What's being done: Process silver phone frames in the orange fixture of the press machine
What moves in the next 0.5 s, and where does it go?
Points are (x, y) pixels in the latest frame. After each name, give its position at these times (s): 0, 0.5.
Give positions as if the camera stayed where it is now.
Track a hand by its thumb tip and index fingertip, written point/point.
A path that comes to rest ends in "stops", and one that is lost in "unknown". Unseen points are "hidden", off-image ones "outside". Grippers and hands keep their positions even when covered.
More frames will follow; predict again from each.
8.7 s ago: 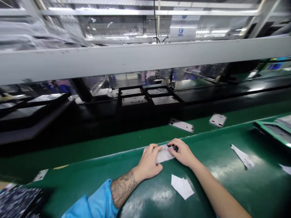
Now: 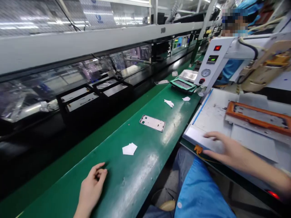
right hand: (206, 149)/(206, 137) (147, 121)/(150, 112)

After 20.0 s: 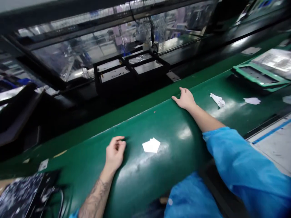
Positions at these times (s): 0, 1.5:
silver phone frame with blue edge: (173, 76) outside
left hand: (127, 138)/(126, 136) (185, 183)/(174, 140)
right hand: (172, 94)/(180, 84) outside

